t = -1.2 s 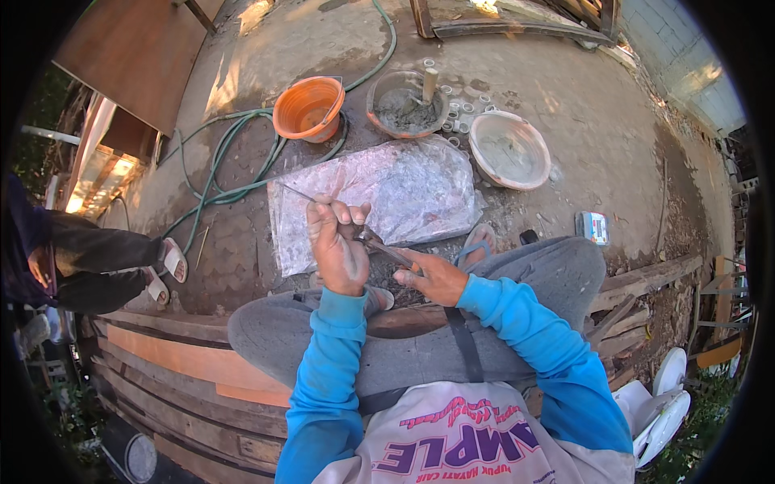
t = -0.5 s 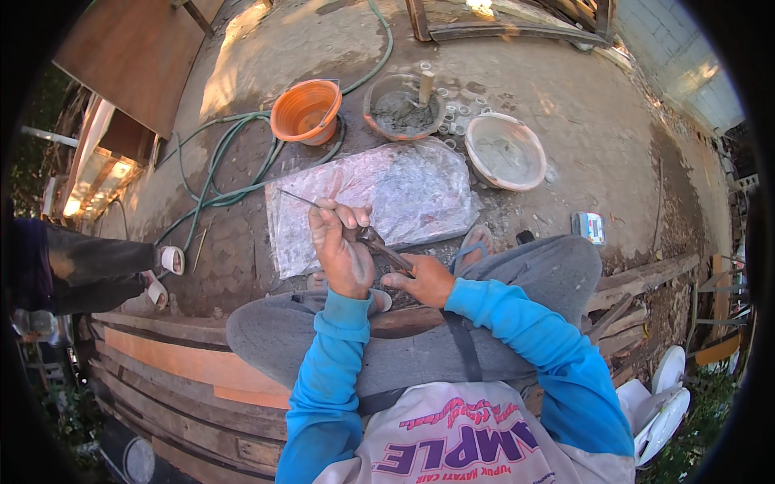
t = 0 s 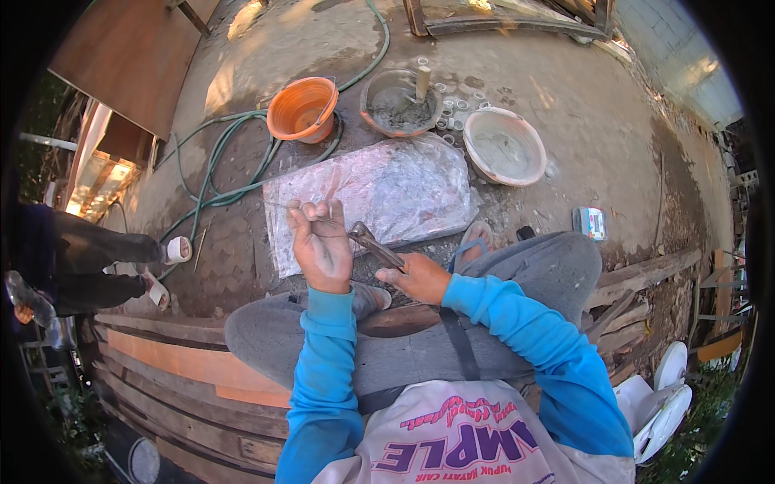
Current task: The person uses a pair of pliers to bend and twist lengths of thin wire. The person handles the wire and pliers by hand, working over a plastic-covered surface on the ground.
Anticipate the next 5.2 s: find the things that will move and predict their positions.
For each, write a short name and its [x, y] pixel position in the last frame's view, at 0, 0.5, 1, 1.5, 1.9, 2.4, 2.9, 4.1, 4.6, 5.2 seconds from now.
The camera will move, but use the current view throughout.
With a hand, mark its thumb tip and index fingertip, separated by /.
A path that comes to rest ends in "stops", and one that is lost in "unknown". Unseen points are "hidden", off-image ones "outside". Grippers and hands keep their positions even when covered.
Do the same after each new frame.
long metal pliers: [379, 250] [381, 249] [396, 226] [392, 238] [415, 210] [412, 228] [424, 216] [446, 195] [452, 183] [465, 197]
length of thin wire: [310, 212] [360, 254] [370, 233] [366, 241] [367, 240] [374, 241] [400, 240] [415, 225] [423, 230] [435, 237]
left hand: [291, 212]/[295, 203] [366, 251]/[361, 254] [373, 237]/[383, 238] [374, 235]/[377, 233] [380, 236]/[381, 235] [387, 240]/[384, 238] [403, 237]/[398, 237] [410, 229]/[423, 234] [415, 230]/[430, 239] [429, 236]/[446, 243]
right hand: [377, 275]/[388, 275] [381, 274]/[389, 277] [394, 252]/[400, 257] [409, 245]/[398, 217] [425, 228]/[426, 214] [423, 244]/[428, 237] [418, 242]/[416, 242] [428, 211]/[422, 211] [435, 208]/[430, 206] [445, 208]/[443, 211]

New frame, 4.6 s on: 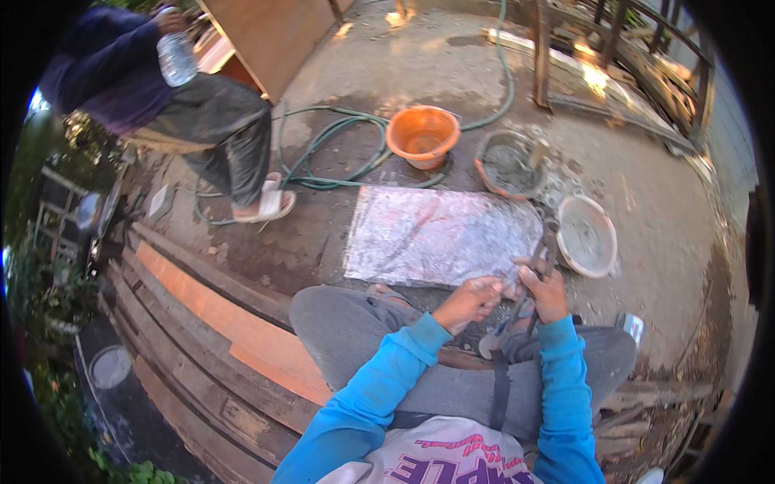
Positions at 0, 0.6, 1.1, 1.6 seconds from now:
long metal pliers: [542, 254] [550, 269] [535, 260] [475, 296]
length of thin wire: [505, 286] [514, 295] [454, 266] [434, 247]
left hand: [500, 283]/[507, 294] [511, 292]/[521, 303] [455, 253]/[464, 256] [433, 243]/[442, 242]
right hand: [523, 270]/[516, 267] [532, 273]/[528, 275] [527, 265]/[513, 268] [475, 309]/[476, 301]

